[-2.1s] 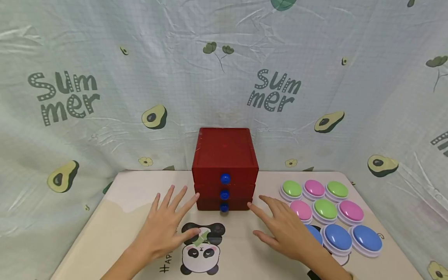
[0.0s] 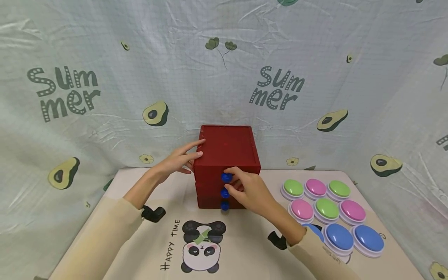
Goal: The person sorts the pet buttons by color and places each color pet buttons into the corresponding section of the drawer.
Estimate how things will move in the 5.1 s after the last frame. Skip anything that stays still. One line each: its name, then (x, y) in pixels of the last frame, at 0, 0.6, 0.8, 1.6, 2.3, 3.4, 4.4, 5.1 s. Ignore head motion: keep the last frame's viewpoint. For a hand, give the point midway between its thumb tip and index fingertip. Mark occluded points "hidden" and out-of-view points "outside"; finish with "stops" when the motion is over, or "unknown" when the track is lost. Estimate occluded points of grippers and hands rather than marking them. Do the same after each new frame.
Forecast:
red drawer with blue knob: (227, 174) (227, 174) (227, 176) (227, 183) (227, 190) (227, 209) (227, 219) (227, 219)
right hand: (222, 181) (221, 180) (221, 182) (222, 192) (223, 202) (222, 225) (221, 235) (223, 235)

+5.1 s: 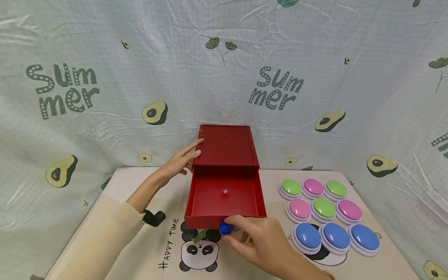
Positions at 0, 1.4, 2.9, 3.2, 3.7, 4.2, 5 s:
green pet button: (290, 189) (290, 189) (290, 188) (290, 188) (292, 179) (290, 170) (273, 157)
right hand: (222, 234) (282, 170) (281, 189) (281, 187) (283, 179) (280, 170) (262, 160)

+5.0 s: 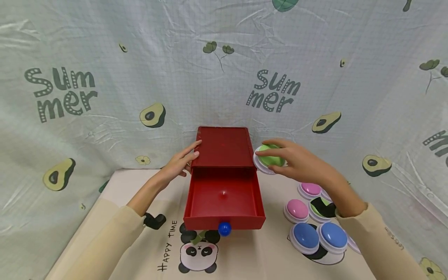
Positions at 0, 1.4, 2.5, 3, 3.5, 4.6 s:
green pet button: (270, 159) (208, 189) (207, 195) stops
right hand: (260, 161) (200, 195) (199, 196) (228, 174) (284, 163) (322, 189)

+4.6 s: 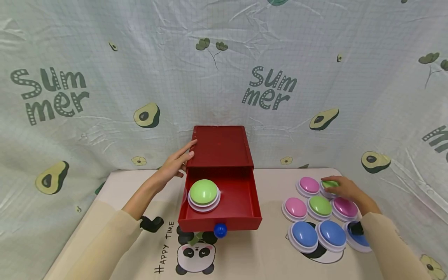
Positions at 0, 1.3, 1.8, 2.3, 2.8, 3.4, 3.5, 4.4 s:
green pet button: (330, 187) (321, 170) (304, 161) (280, 158) (246, 169) (235, 186) stops
right hand: (320, 186) (312, 172) (295, 164) (273, 162) (241, 175) (228, 192) stops

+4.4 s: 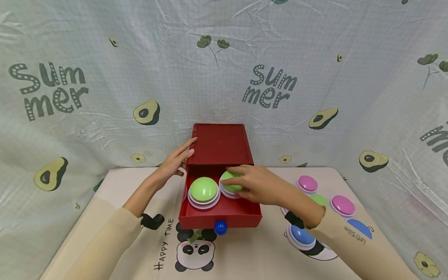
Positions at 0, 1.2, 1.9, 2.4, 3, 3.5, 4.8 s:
right hand: (226, 190) (229, 183) (228, 182) (238, 177) (293, 177) (312, 198) (310, 208)

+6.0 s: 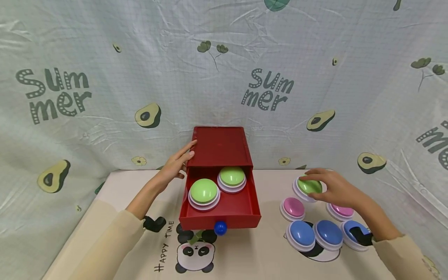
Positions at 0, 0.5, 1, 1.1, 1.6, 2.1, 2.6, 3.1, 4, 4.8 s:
green pet button: (308, 188) (287, 180) (259, 181) (252, 183) (237, 196) (238, 197) (237, 196) (236, 198) stops
right hand: (301, 188) (281, 181) (253, 184) (246, 186) (229, 195) (229, 197) (228, 196) (230, 202) (228, 204) (223, 224)

